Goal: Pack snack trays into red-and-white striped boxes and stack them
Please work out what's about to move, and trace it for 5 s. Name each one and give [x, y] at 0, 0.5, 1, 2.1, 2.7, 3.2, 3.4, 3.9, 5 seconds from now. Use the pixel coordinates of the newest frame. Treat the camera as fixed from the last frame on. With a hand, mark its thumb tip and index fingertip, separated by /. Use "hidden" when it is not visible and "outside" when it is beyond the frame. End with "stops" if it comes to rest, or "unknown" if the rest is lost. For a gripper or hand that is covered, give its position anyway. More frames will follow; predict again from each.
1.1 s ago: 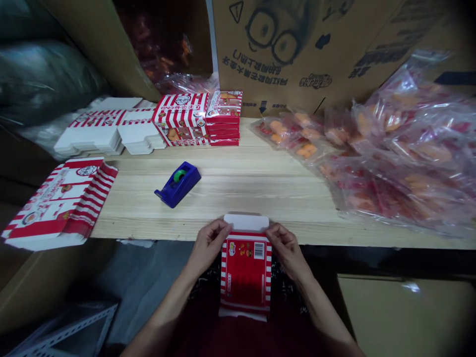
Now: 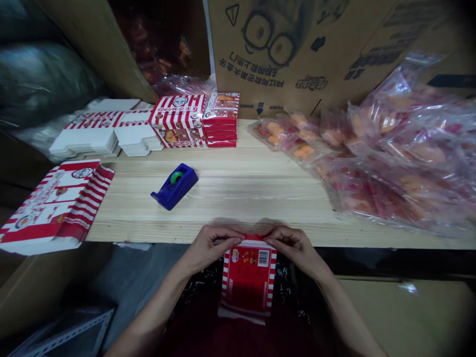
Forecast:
red-and-white striped box: [248, 279] [247, 269] [247, 279] [247, 277] [248, 274] [248, 278] [263, 261] [271, 231] [256, 227]
left hand: [239, 241]/[245, 236] [241, 227]/[248, 224] [235, 254]/[246, 231] [240, 247]/[249, 233] [240, 246]/[247, 234] [197, 215]/[196, 205] [171, 200]/[156, 188] [155, 194]/[148, 201] [167, 218]/[171, 214]
right hand: [269, 241]/[264, 241] [258, 230]/[251, 226] [267, 251]/[259, 236] [258, 253]/[250, 241] [263, 250]/[253, 235] [261, 243]/[254, 237] [282, 229]/[276, 221] [287, 210]/[278, 206] [290, 222]/[287, 211]

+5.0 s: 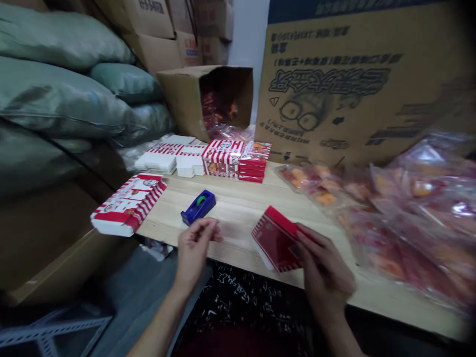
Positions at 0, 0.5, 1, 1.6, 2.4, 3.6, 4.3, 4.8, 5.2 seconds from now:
red-and-white striped box: [278, 239] [285, 240] [271, 260] [249, 230] [242, 227] [236, 233] [253, 247] [260, 250] [247, 257]
clear wrapped snack tray: hidden hidden hidden [387, 239] [293, 208] hidden [194, 264] [210, 256] [206, 254]
clear wrapped snack tray: hidden hidden hidden [419, 262] [320, 235] [320, 229] stops
left hand: [215, 223]/[216, 222] [286, 235]/[268, 212] [268, 236]/[271, 227] [247, 217]/[247, 209] [281, 211]/[276, 206] unknown
right hand: [303, 248]/[301, 237] [298, 251]/[293, 232] [312, 238]/[300, 230] [368, 254]/[370, 238] [313, 253]/[315, 239] [251, 255]/[233, 216] [249, 271]/[236, 226] [252, 275]/[241, 231] [245, 282]/[236, 235]

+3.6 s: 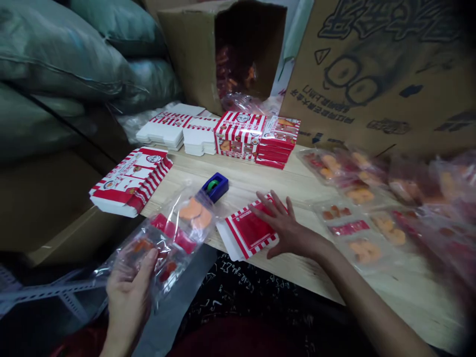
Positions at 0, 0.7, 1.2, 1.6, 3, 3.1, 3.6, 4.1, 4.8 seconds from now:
red-and-white striped box: [251, 227] [271, 246] [279, 250] [264, 257] [277, 294] [275, 302] [270, 301] [272, 295] [272, 316]
clear wrapped snack tray: hidden [202, 260] [221, 252] [217, 252] [280, 271] [281, 277] [273, 275] [276, 267] [276, 280]
right hand: [269, 255]/[250, 208] [264, 271]/[252, 220] [268, 275]/[259, 227] [260, 283]/[253, 232] [310, 266]/[301, 256] [300, 272]/[292, 260] [291, 273]/[288, 262] [297, 274]/[296, 256] [300, 285]/[290, 270]

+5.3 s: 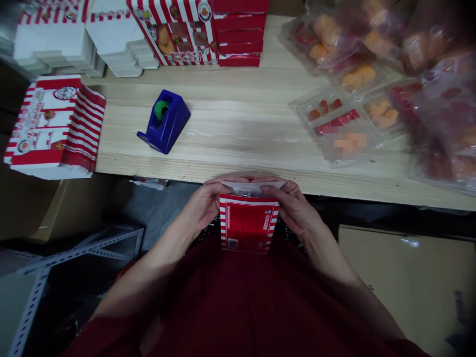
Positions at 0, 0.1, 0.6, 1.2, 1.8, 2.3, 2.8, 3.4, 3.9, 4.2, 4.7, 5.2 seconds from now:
red-and-white striped box: [248, 220] [249, 221] [250, 219] [248, 221] [248, 220] [247, 221] [244, 217] [245, 225] [254, 219] [251, 225] [248, 216] [295, 141]
left hand: [232, 190]/[245, 179] [234, 192]/[245, 181] [235, 186]/[244, 177] [235, 191]/[246, 187] [240, 191]/[256, 181] [243, 185]/[252, 175] [235, 183]/[247, 177] [231, 202]/[246, 189] [149, 135]/[141, 124] [144, 125]/[141, 134] [131, 124]/[134, 133] [135, 142]/[137, 148]
right hand: [263, 187]/[259, 181] [262, 192]/[257, 183] [270, 188]/[268, 180] [270, 192]/[260, 182] [266, 193]/[256, 183] [255, 186]/[248, 181] [254, 184]/[250, 182] [264, 207]/[250, 193] [266, 195]/[258, 189] [264, 202]/[254, 194] [261, 199]/[252, 190] [322, 142]/[337, 103]

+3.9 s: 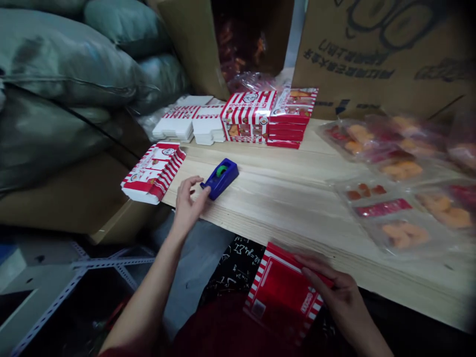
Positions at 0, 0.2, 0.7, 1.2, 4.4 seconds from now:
red-and-white striped box: [286, 294] [283, 299] [281, 287] [333, 233] [297, 95]
left hand: [214, 191]/[211, 182] [211, 182]/[206, 187] [205, 182]/[203, 186] [203, 193]/[202, 196] unknown
right hand: [302, 270]/[293, 258] [299, 277]/[289, 263] [296, 272]/[287, 259] [358, 243]/[364, 224] [310, 147]/[290, 144]

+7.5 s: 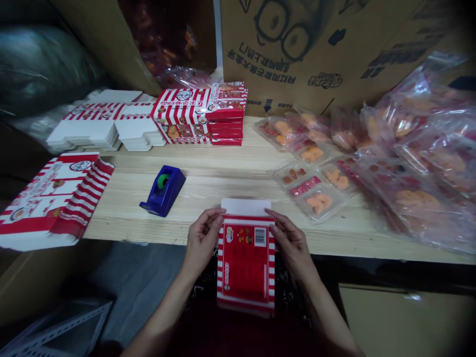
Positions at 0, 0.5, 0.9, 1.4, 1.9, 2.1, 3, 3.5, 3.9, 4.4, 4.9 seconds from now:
red-and-white striped box: [245, 260] [244, 280] [244, 273] [245, 279] [251, 284] [252, 284] [252, 286] [253, 280] [252, 284] [253, 290] [255, 292]
left hand: [224, 219]/[225, 213] [224, 232]/[227, 236] [225, 222]/[219, 224] [228, 228]/[237, 218] [239, 237]/[244, 236] [242, 233]/[246, 228] [241, 239]/[253, 232] [246, 232]/[250, 226] [243, 237]/[254, 230] [238, 247]/[252, 233] [237, 267]/[254, 251]
right hand: [272, 226]/[268, 211] [269, 236]/[259, 233] [267, 223]/[265, 208] [265, 230]/[262, 224] [272, 239]/[271, 243] [259, 235]/[249, 229] [264, 240]/[252, 230] [263, 235]/[251, 224] [266, 238]/[252, 228] [267, 249]/[253, 232] [273, 261]/[261, 245]

